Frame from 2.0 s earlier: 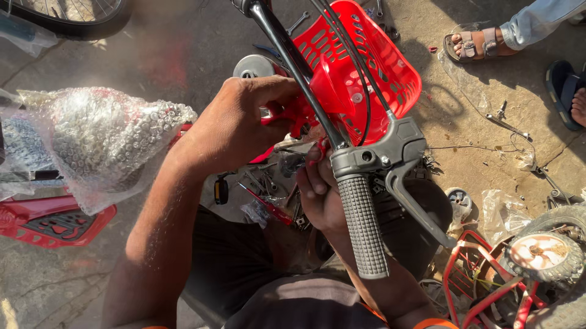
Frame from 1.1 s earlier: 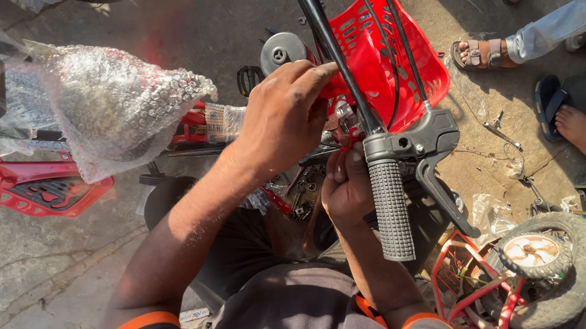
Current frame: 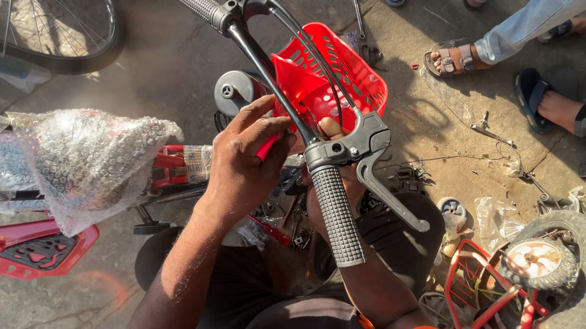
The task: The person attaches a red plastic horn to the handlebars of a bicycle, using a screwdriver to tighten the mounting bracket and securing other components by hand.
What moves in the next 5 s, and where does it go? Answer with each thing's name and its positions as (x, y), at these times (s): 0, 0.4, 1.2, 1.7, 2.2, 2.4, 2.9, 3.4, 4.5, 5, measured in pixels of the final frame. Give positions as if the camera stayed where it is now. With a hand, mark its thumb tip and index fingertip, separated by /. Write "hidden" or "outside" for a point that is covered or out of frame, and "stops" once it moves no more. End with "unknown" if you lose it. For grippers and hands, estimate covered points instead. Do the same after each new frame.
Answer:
red plastic horn with pink bulb: (286, 114) (280, 112) (283, 99) (287, 103) (284, 103) (283, 102) (290, 120) (283, 137) (288, 129) (288, 129)
left hand: (287, 138)/(289, 121) (283, 126)/(280, 101) (287, 120)/(280, 94) (288, 121)/(278, 94) (283, 124)/(275, 99) (285, 123)/(276, 100) (285, 120)/(286, 104) (277, 129)/(280, 127) (285, 124)/(301, 109) (286, 123)/(303, 110)
right hand: (327, 149)/(327, 121) (337, 155)/(335, 128) (314, 151)/(320, 131) (313, 148)/(320, 130) (316, 142)/(324, 125) (314, 140)/(323, 124) (326, 142)/(337, 117) (319, 146)/(306, 134) (324, 138)/(325, 120) (326, 136)/(333, 118)

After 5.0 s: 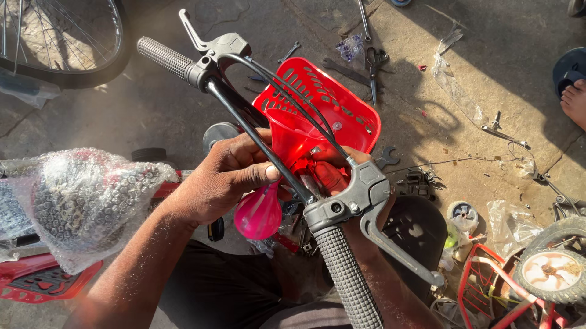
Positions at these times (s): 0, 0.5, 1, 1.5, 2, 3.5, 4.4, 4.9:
red-handled screwdriver: (287, 243) (287, 243) (287, 243) (287, 243) hidden (396, 171) (397, 175) (398, 181)
left hand: (273, 167)/(295, 142) (272, 167)/(296, 145) (273, 162)/(297, 144) (274, 155)/(291, 158) (263, 163)/(288, 139) (276, 161)/(298, 142) (276, 161)/(297, 148) (275, 163)/(294, 156)
right hand: (322, 171)/(329, 149) (321, 166)/(325, 152) (329, 167)/(333, 151) (287, 265)/(286, 259) (283, 242)/(285, 234) (420, 200)/(427, 174) (418, 196)/(423, 169) (425, 184)/(415, 174)

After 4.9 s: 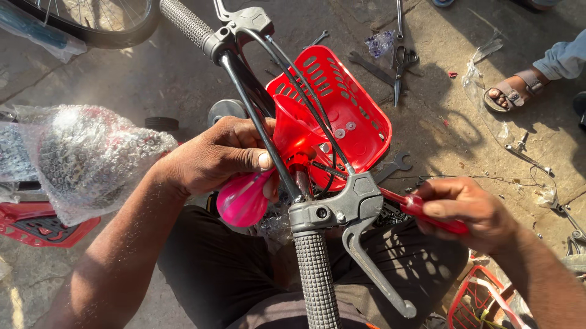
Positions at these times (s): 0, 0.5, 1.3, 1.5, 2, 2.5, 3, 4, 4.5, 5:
red plastic horn with pink bulb: (275, 162) (272, 160) (280, 158) (289, 146) (297, 129) (300, 119) (305, 118) (285, 132) stops
red-handled screwdriver: (396, 198) (397, 193) (390, 268) outside outside outside stops
left hand: (266, 158)/(290, 153) (265, 157)/(287, 151) (267, 160)/(292, 141) (278, 156)/(279, 113) (300, 165)/(264, 135) (292, 154)/(288, 141) (302, 165)/(289, 144) (273, 159)/(273, 134) (277, 160)/(274, 129) (280, 166)/(278, 139)
right hand: (425, 205)/(417, 193) (421, 208)/(429, 187) (411, 273)/(390, 262) outside outside (323, 247)/(312, 237) (324, 169)/(320, 161) (316, 161)/(307, 156) (314, 165)/(307, 158) (315, 166)/(307, 157)

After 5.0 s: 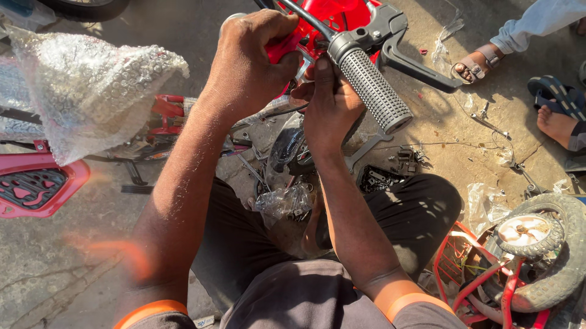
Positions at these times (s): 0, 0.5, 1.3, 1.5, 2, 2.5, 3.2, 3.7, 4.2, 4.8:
red plastic horn with pink bulb: (295, 37) (295, 39) (294, 30) (295, 35) (301, 31) (299, 35) (302, 35) (301, 34) (297, 28) (301, 25)
red-handled screwdriver: (347, 261) (347, 261) (347, 261) (347, 261) (347, 261) (347, 261) (347, 261) (347, 261) (347, 261) (371, 290)
left hand: (294, 57)/(294, 26) (294, 59)/(292, 26) (220, 37)/(236, 10) (281, 58)/(277, 25) (288, 78)/(298, 30) (263, 67)/(291, 25) (272, 71)/(295, 26) (269, 67)/(292, 25) (247, 113)/(230, 91) (344, 66)/(303, 43)
right hand: (324, 64)/(315, 63) (323, 68)/(311, 72) (322, 63)/(309, 70) (325, 64)/(315, 64) (329, 58)/(316, 76) (329, 63)/(319, 66) (330, 66)/(323, 67) (326, 64)/(319, 60) (364, 231)/(362, 204) (387, 308)/(385, 303)

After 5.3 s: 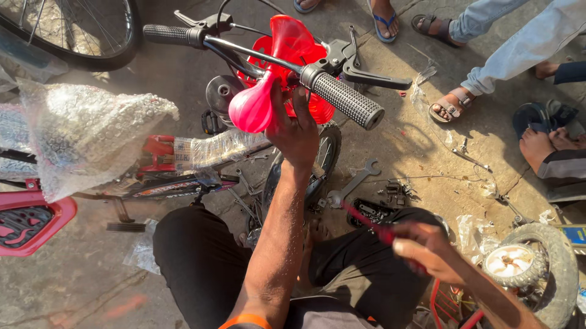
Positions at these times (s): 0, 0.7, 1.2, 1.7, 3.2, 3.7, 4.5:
red-handled screwdriver: (377, 229) (366, 135) (374, 133) (373, 143) (375, 133) (379, 137) (358, 133)
left hand: (300, 87)/(277, 73) (301, 89)/(281, 70) (304, 87)/(284, 68) (305, 94)/(283, 72) (301, 98)/(278, 71) (306, 107)/(282, 79) (303, 111)/(280, 78)
right hand: (395, 243)/(388, 234) (369, 155)/(377, 138) (368, 146)/(377, 135) (374, 158)/(365, 152) (372, 159)/(362, 141) (370, 157)/(379, 143) (373, 144)/(365, 139)

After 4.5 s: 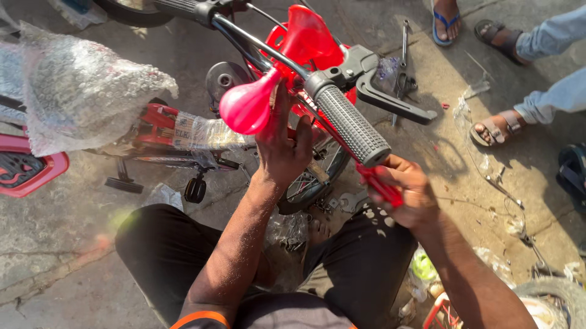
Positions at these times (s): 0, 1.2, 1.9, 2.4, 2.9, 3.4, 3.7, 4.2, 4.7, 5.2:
red plastic horn with pink bulb: (275, 73) (292, 56) (280, 62) (276, 64) (277, 66) (275, 63) (281, 65) (275, 67) (275, 63) (279, 66)
red-handled screwdriver: (355, 164) (349, 160) (344, 152) (342, 156) (342, 153) (337, 153) (340, 157) (333, 157) (337, 146) (335, 153)
left hand: (302, 122)/(279, 81) (284, 85)/(298, 42) (264, 86)/(256, 77) (276, 78)/(275, 74) (278, 80)/(275, 76) (278, 82)/(275, 86) (280, 81)/(278, 84) (282, 80)/(284, 85) (282, 82)/(280, 89) (281, 80)/(279, 89)
right hand: (374, 176)/(369, 166) (356, 185)/(367, 174) (365, 176)/(377, 160) (365, 175)/(357, 157) (366, 161)/(361, 152) (353, 162)/(352, 162) (357, 173)/(351, 158) (357, 166)/(347, 161) (356, 167)/(368, 150) (350, 175)/(350, 156)

